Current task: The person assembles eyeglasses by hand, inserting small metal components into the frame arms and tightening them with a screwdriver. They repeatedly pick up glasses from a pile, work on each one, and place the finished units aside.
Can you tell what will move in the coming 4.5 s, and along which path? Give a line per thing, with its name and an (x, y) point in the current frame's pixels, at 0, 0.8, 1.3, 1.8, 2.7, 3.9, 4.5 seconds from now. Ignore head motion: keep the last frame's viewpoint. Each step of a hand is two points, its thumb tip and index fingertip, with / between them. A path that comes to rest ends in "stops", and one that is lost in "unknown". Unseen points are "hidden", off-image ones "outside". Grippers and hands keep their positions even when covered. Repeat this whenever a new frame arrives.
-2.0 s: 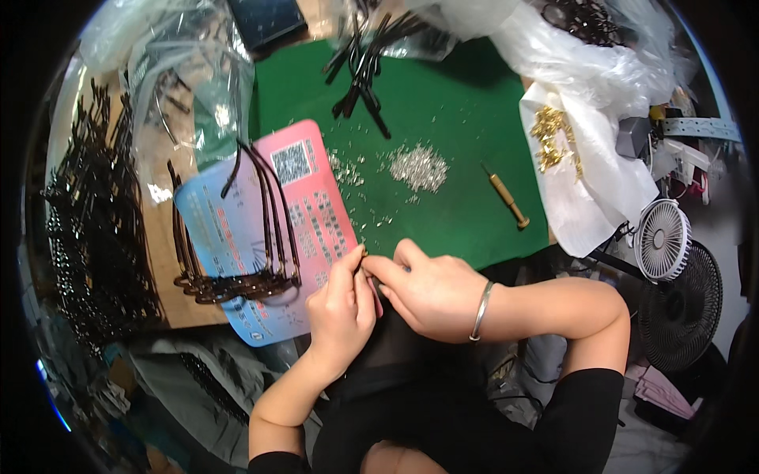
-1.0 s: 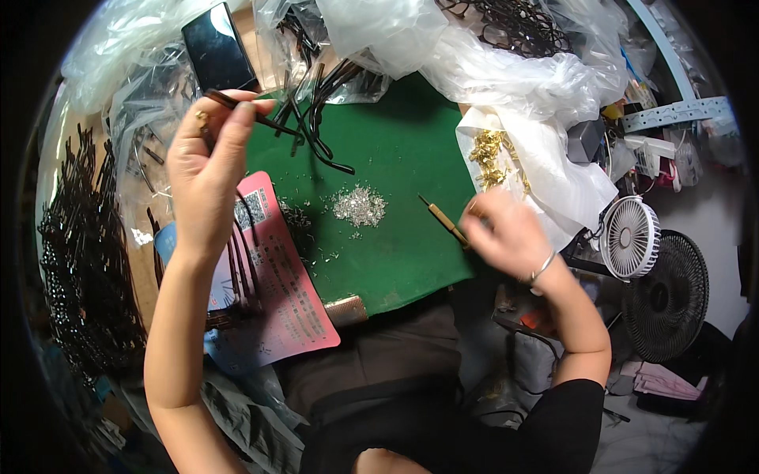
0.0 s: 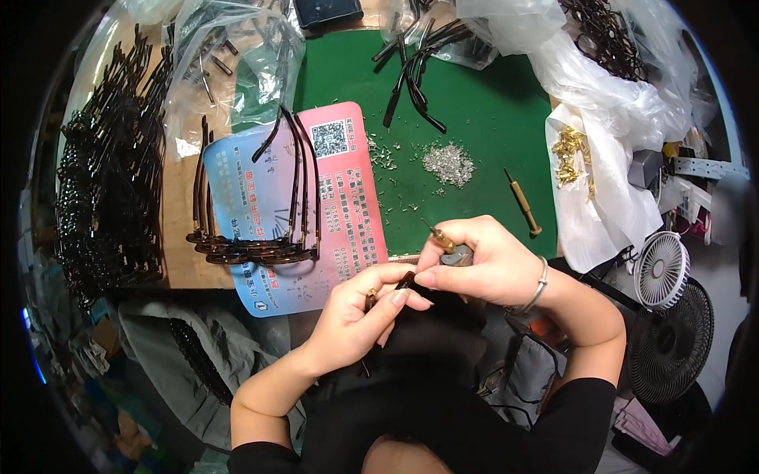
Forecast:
brass-tipped powered screwdriver: (451, 249) (443, 268) (462, 242) (477, 220) (464, 215) (401, 261) (455, 236)
dark temple arm: (398, 290) (406, 305) (385, 260) (375, 263) (365, 255) (381, 253) (351, 224)
left hand: (401, 292)/(418, 269) (410, 311)/(425, 288) (378, 262)/(392, 235) (369, 270)/(377, 248) (369, 255)/(378, 232) (372, 264)/(381, 229) (353, 237)/(348, 195)
right hand: (426, 278)/(432, 273) (418, 303)/(423, 278) (469, 243)/(464, 208) (464, 232)/(453, 199) (468, 228)/(449, 198) (403, 273)/(388, 254) (436, 258)/(428, 223)

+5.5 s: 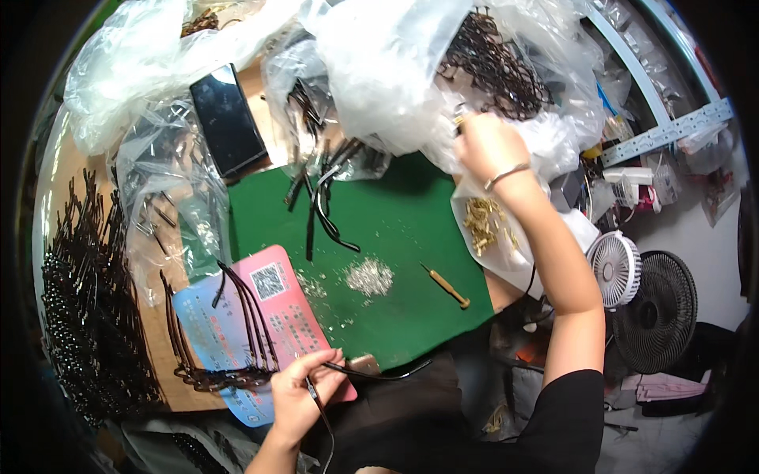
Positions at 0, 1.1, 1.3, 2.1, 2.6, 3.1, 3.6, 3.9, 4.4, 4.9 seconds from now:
brass-tipped powered screwdriver: (460, 122) (394, 374) (378, 386) (383, 335) (403, 325) (395, 323) (369, 345) (366, 344) (358, 343) (370, 329)
dark temple arm: (324, 421) (304, 377) (313, 384) (320, 392) (328, 394) (325, 393) (318, 396) (320, 394) (320, 391) (310, 342)
dark temple arm: (377, 376) (269, 363) (259, 378) (295, 392) (304, 392) (299, 390) (275, 361) (274, 358) (271, 342) (260, 302)
brown eyeglass frame front: hidden (361, 382) (348, 393) (335, 399) (343, 397) (342, 399) (338, 402) (339, 400) (339, 402) (318, 348)
left hand: (341, 378)/(334, 354) (305, 348)/(302, 342) (305, 346)/(303, 341) (312, 355)/(314, 347) (317, 354)/(321, 346) (318, 353)/(322, 345) (320, 350)/(320, 344) (316, 347)/(319, 343) (320, 349)/(319, 345) (294, 304)/(284, 287)
right hand: (463, 134)/(471, 133) (381, 397)/(384, 385) (368, 400)/(371, 386) (368, 364)/(351, 323) (399, 338)/(373, 317) (395, 336)/(361, 317) (364, 366)/(338, 354) (366, 360)/(339, 349) (363, 353)/(342, 345) (381, 344)/(362, 316)

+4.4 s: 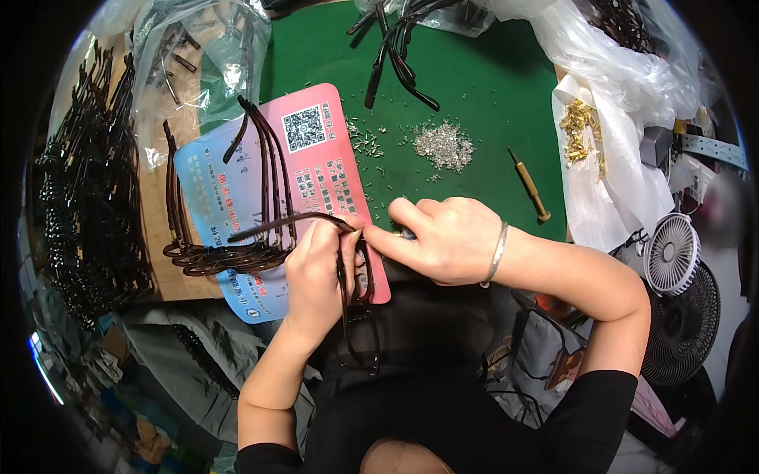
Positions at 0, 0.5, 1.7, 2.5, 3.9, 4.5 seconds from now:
brass-tipped powered screwdriver: (406, 233) (427, 218) (460, 242) (437, 272) (419, 246) (427, 239)
dark temple arm: (343, 290) (344, 221) (343, 375) (332, 352) (347, 219) (250, 230)
dark temple arm: (291, 218) (283, 159) (254, 145) (234, 145) (301, 74) (194, 288)
brown eyeglass frame front: (364, 308) (355, 231) (330, 214) (328, 214) (365, 221) (248, 296)
left hand: (352, 234)/(353, 229) (333, 165)/(323, 141) (362, 292)/(366, 281) (368, 287)/(358, 284) (407, 299)/(404, 293) (298, 304)/(271, 277)
right hand: (407, 249)/(385, 232) (435, 241)/(421, 198) (444, 261)/(414, 229) (428, 294)/(397, 279) (426, 262)/(409, 230) (430, 259)/(418, 231)

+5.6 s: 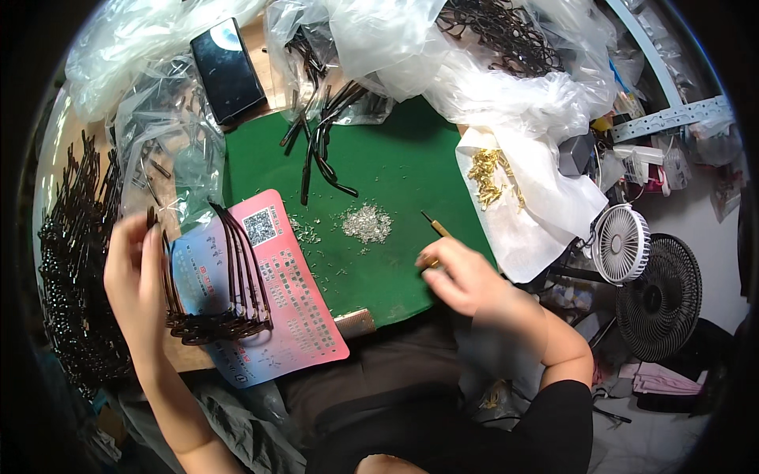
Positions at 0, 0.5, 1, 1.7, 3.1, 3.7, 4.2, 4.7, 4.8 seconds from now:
brass-tipped powered screwdriver: (432, 263) (461, 167) (493, 157) (380, 298) (405, 265) (405, 261) (353, 322) (350, 318) (350, 316)
dark temple arm: hidden hidden (336, 328) (355, 341) (330, 315) (320, 323) (327, 318) stops
left hand: (153, 232)/(151, 220) (299, 332)/(298, 310) (331, 334)/(335, 314) (355, 349)/(362, 328) (330, 318)/(332, 296) (324, 322)/(330, 303) (330, 319)/(327, 300) stops
right hand: (429, 277)/(426, 261) (467, 174)/(469, 168) (481, 162)/(489, 156) (354, 321)/(361, 309) (396, 282)/(376, 252) (398, 279)/(372, 251) (367, 337)/(351, 317) (355, 324)/(338, 319) (352, 325)/(339, 322)

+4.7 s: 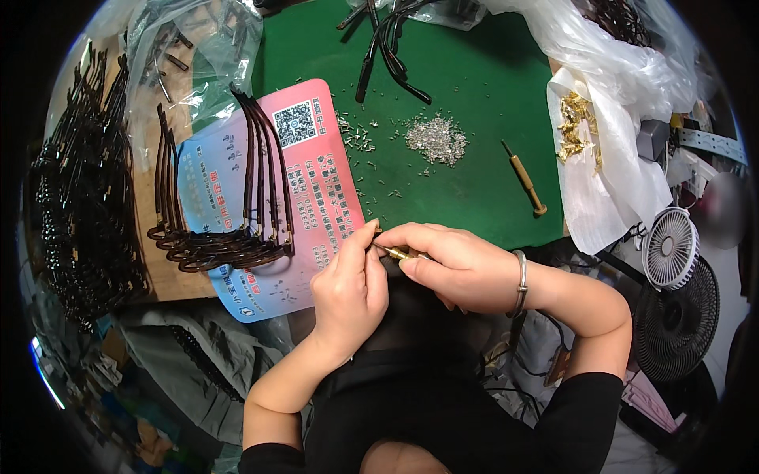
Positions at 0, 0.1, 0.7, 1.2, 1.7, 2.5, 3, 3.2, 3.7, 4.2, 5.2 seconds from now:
brass-tipped powered screwdriver: (401, 254) (401, 251) (396, 254) (451, 240) (456, 250) (556, 110) (562, 201) (489, 234) (442, 239) (452, 234) (463, 210)
dark temple arm: (371, 246) (369, 247) (369, 244) (399, 265) (395, 261) (275, 280) (356, 290) (376, 291) hidden hidden hidden
dark temple arm: (366, 65) (366, 65) (366, 65) (366, 65) (366, 65) (373, 215) (395, 266) (399, 278) (410, 289) (409, 285) (373, 251)
left hand: (368, 248)/(370, 224) (368, 247)/(368, 222) (369, 247)/(372, 221) (397, 273)/(407, 264) (384, 270)/(381, 264) (355, 290)/(338, 247) (347, 295)/(343, 284) (398, 295)/(410, 272) (406, 300)/(418, 277) (405, 285)/(415, 262) (361, 256)/(378, 225)
right hand: (408, 263)/(384, 252) (404, 263)/(384, 256) (397, 270)/(384, 245) (422, 261)/(421, 237) (434, 285)/(430, 252) (556, 122)/(559, 114) (533, 221)/(531, 208) (448, 270)/(452, 266) (421, 285)/(427, 271) (415, 261)/(426, 256) (466, 235)/(459, 197)

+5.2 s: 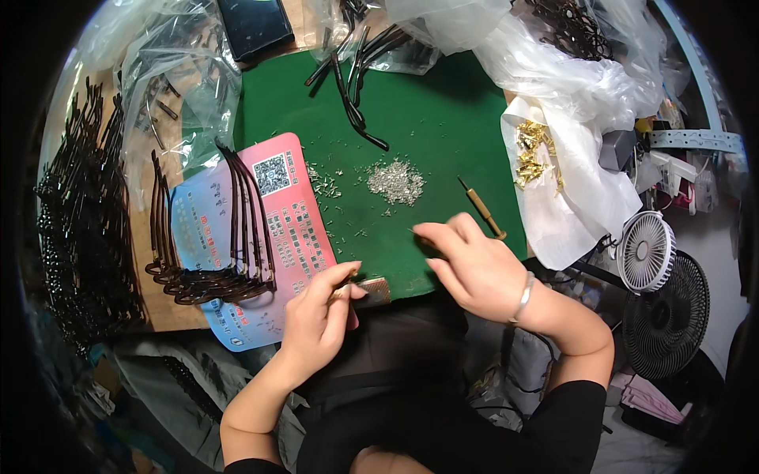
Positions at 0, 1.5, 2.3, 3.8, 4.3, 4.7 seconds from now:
brass-tipped powered screwdriver: (428, 243) (373, 284) (363, 278) hidden (501, 113) (523, 92)
dark temple arm: hidden hidden hidden (348, 351) (335, 336) (348, 343)
dark temple arm: (347, 284) (340, 280) (336, 275) (382, 345) (321, 276) (330, 305)
brown eyeglass frame front: hidden hidden hidden hidden (491, 89) (478, 110)
left hand: (337, 290)/(351, 262) (345, 283)/(344, 261) (339, 281)/(340, 254) (364, 313)/(369, 257) (336, 270)/(332, 273) (332, 266)/(329, 253)
right hand: (432, 266)/(424, 231) (380, 298)/(357, 278) (362, 286)/(350, 272) (475, 1)/(480, 5) (489, 124)/(491, 103) (525, 105)/(525, 94)

